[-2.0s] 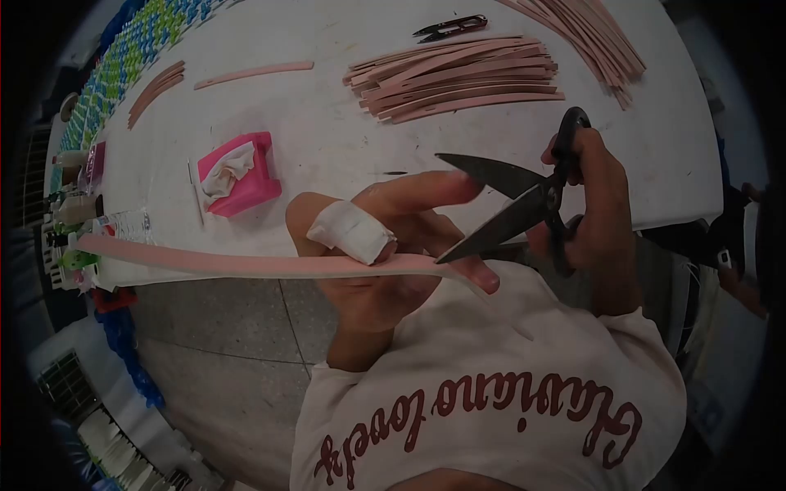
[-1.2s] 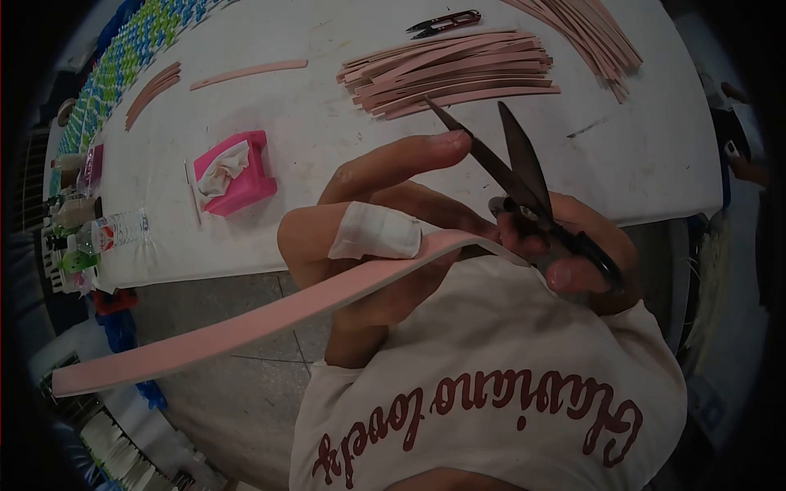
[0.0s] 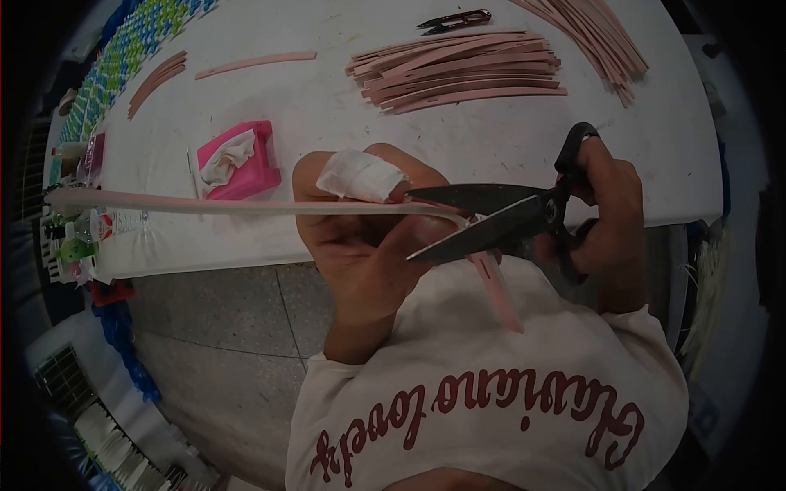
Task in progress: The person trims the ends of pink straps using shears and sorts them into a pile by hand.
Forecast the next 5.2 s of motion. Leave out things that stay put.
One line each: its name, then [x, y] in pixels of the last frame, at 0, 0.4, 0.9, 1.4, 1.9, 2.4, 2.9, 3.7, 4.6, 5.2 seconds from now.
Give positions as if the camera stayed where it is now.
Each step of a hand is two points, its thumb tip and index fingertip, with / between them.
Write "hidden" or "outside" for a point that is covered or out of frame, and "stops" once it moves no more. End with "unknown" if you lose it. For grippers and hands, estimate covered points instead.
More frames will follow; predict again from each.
large black shears: [548, 209] [546, 212] [545, 210] [541, 211] [539, 209] [565, 174] [527, 86] [521, 73] [653, 42] [642, 50]
pink slotted strap: [325, 207] [326, 240] [330, 248] [334, 239] [332, 224] [300, 211] [377, 154] [400, 95] hidden hidden
left hand: [426, 225]/[383, 175] [393, 236]/[373, 169] [404, 238]/[383, 182] [398, 227]/[376, 175] [396, 218]/[376, 169] [437, 206]/[381, 164] [471, 194]/[429, 149] [456, 127]/[424, 105] [503, 79]/[486, 53] [482, 63]/[487, 51]
right hand: [531, 229]/[565, 172] [534, 227]/[565, 178] [534, 212]/[560, 174] [531, 212]/[562, 180] [530, 208]/[559, 179] [516, 227]/[545, 185] [486, 181]/[495, 154] [518, 134]/[497, 152] [640, 48]/[646, 51] [635, 62]/[642, 62]

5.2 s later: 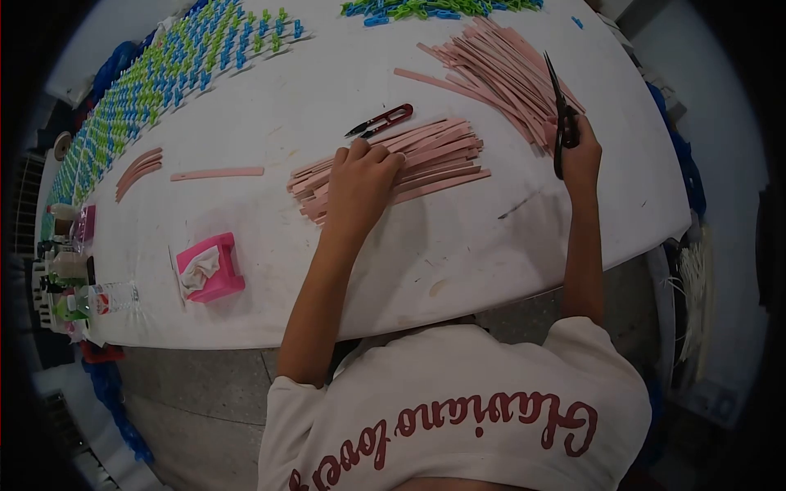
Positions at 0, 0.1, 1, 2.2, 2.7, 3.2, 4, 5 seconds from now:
large black shears: [561, 108] [555, 122] [510, 135] [479, 174] [462, 285] [456, 295] [452, 308] [449, 313]
pink slotted strap: hidden hidden [422, 223] [347, 253] [335, 305] [334, 327] [331, 339] [324, 337]
left hand: [394, 175]/[397, 163] [396, 172]/[398, 162] [412, 241]/[401, 224] [353, 274]/[331, 242] [348, 324]/[317, 285] [358, 322]/[325, 294] [328, 331]/[313, 299] [337, 319]/[318, 291]
right hand: [554, 124]/[563, 120] [543, 136]/[549, 135] [442, 192]/[444, 186] [427, 248]/[450, 223] [445, 296]/[464, 257] [444, 311]/[462, 268] [443, 320]/[464, 274] [460, 302]/[469, 283]

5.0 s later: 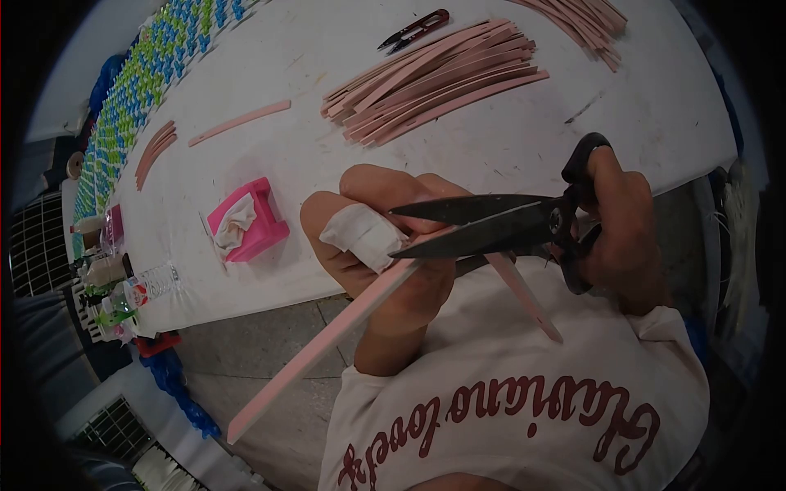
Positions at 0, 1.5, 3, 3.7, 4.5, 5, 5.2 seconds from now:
large black shears: [554, 220] [551, 200] [549, 217] [546, 210] [548, 204] [542, 95] [543, 95]
pink slotted strap: [408, 264] [399, 225] [396, 238] [395, 207] [394, 201] [438, 185] [440, 187]
left hand: [425, 233]/[391, 199] [433, 230]/[373, 189] [428, 246]/[377, 189] [420, 219]/[412, 181] [425, 219]/[422, 179] [485, 224]/[420, 176] [481, 218]/[415, 174]
right hand: [563, 206]/[577, 179] [538, 228]/[554, 157] [554, 210]/[570, 181] [556, 202]/[568, 174] [546, 205]/[564, 183] [510, 206]/[510, 183] [499, 202]/[503, 184]

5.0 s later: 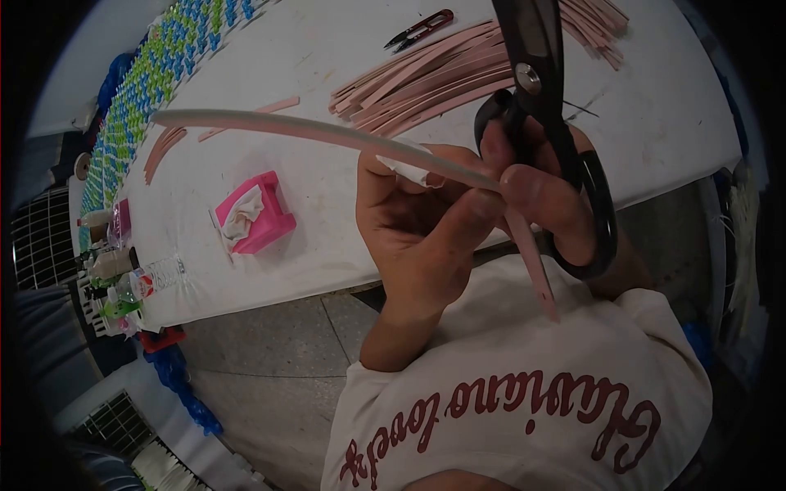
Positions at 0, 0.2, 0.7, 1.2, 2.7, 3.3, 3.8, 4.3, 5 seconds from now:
large black shears: [531, 80] [531, 80] [537, 67] [526, 29] [500, 209] [506, 220] [511, 215] [563, 126] [472, 27]
pink slotted strap: [436, 163] [437, 166] [448, 142] [468, 142] [324, 235] [354, 250] [353, 245] [377, 199] [398, 182]
left hand: [480, 199]/[419, 155] [477, 196]/[415, 154] [449, 187]/[390, 118] [484, 190]/[409, 115] [337, 248]/[333, 187] [386, 264]/[326, 215] [381, 254]/[343, 194] [384, 229]/[353, 173] [427, 192]/[357, 155]
right hand: [503, 180]/[505, 165] [492, 177]/[498, 165] [492, 163]/[496, 148] [486, 143]/[493, 127] [499, 209]/[519, 154] [509, 210]/[530, 166] [513, 215]/[527, 173] [502, 208]/[525, 168] [474, 171]/[461, 146]

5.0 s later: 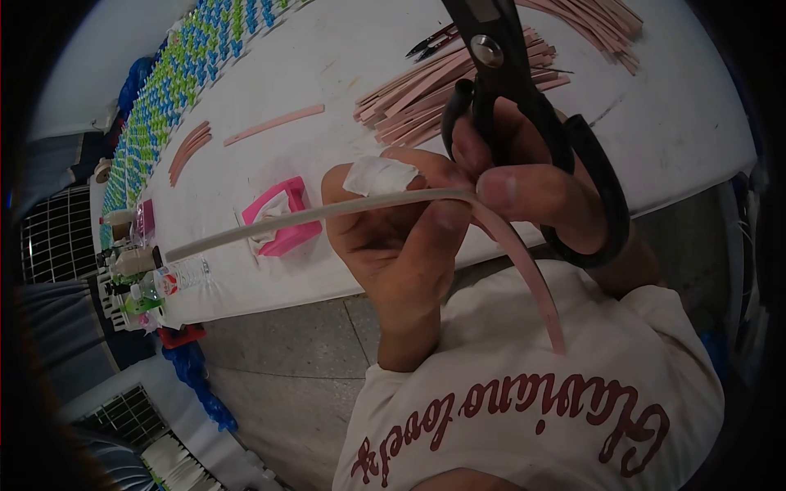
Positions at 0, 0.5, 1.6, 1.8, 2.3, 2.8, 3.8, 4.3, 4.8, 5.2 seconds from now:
large black shears: [489, 52] [439, 40] outside outside outside [436, 48] [460, 103] [472, 92] [502, 69] [546, 151]
pink slotted strap: [424, 195] [434, 183] [501, 158] [501, 153] [501, 160] [466, 163] [411, 166] [403, 166] [405, 181] [365, 209]
left hand: [450, 204]/[387, 171] [453, 211]/[405, 139] [502, 184]/[489, 153] [504, 187]/[492, 155] [499, 184]/[487, 152] [460, 177]/[450, 137] [379, 176]/[361, 143] [381, 178]/[357, 143] [455, 198]/[408, 153] [376, 230]/[316, 164]
right hand: [491, 188]/[481, 162] [427, 167]/[461, 144] [420, 109]/[454, 86] [431, 82]/[471, 98] [433, 89]/[479, 110] [451, 142]/[454, 141] [481, 174]/[467, 202] [491, 188]/[476, 189] [492, 189]/[485, 173] [525, 195]/[540, 152]

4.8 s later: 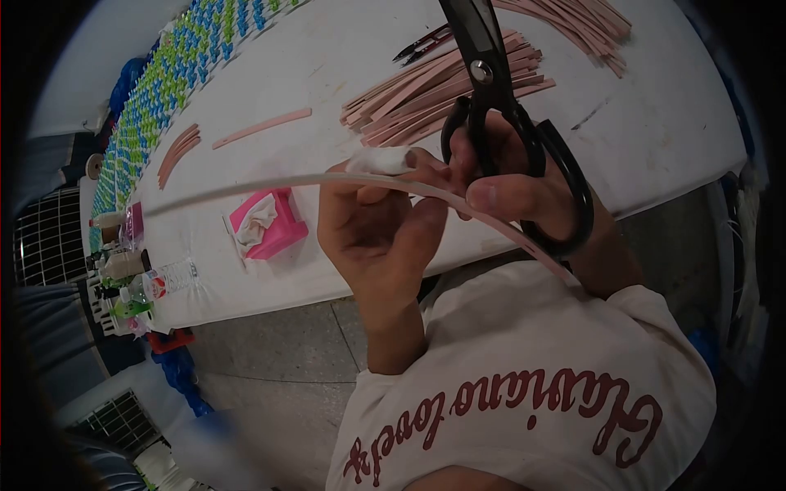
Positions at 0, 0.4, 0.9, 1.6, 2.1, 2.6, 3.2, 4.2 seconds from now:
large black shears: [484, 71] [529, 152] [524, 230] [522, 231] [520, 232] [520, 228] [531, 121] [475, 96]
pink slotted strap: [387, 182] [347, 209] [361, 268] [357, 271] [352, 272] [347, 266] [356, 214] [366, 175]
left hand: [437, 198]/[390, 154] [358, 230]/[300, 165] [361, 295]/[313, 228] [355, 295]/[263, 259] [336, 297]/[263, 252] [351, 276]/[281, 245] [403, 227]/[352, 174] [382, 188]/[338, 154]
right hand: [472, 189]/[468, 174] [508, 196]/[523, 153] [518, 247]/[532, 180] [513, 245]/[535, 184] [515, 240]/[536, 193] [518, 231]/[535, 191] [489, 221]/[508, 195] [475, 192]/[461, 207]

